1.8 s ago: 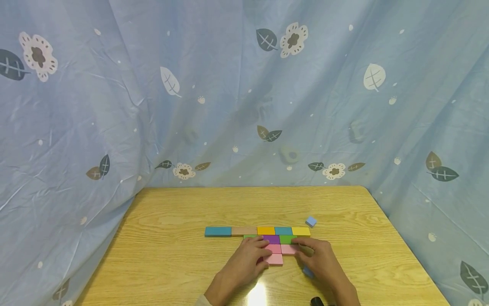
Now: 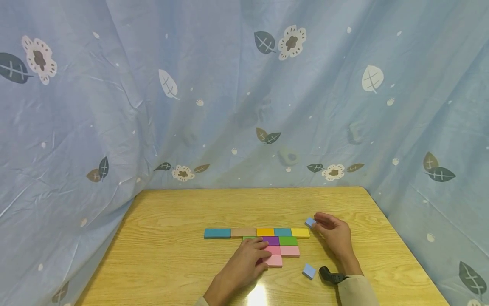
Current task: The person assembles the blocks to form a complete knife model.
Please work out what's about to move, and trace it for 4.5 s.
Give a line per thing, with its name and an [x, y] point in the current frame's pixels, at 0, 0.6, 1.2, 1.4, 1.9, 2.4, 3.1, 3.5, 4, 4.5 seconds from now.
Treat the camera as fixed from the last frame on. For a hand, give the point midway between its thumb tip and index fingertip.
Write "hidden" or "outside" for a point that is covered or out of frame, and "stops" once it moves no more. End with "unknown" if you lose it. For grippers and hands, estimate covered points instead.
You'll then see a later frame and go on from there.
small light blue square block: [310, 223] [311, 223] [311, 230] [308, 234] [303, 241] stops
right hand: [317, 221] [317, 221] [316, 229] [313, 233] [307, 240] [305, 241] [304, 241] [313, 239] [334, 258] [325, 269]

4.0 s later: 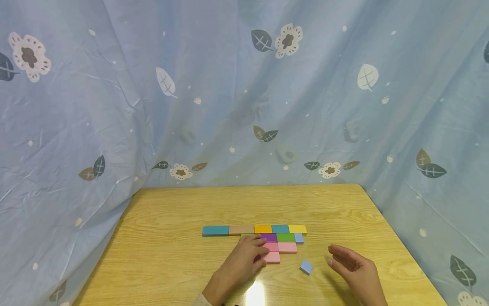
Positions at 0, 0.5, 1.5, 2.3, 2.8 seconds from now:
small light blue square block: [306, 267] [306, 267] [307, 265] [286, 257] [285, 257]
right hand: [330, 254] [321, 265] [311, 265] [289, 258] [287, 259]

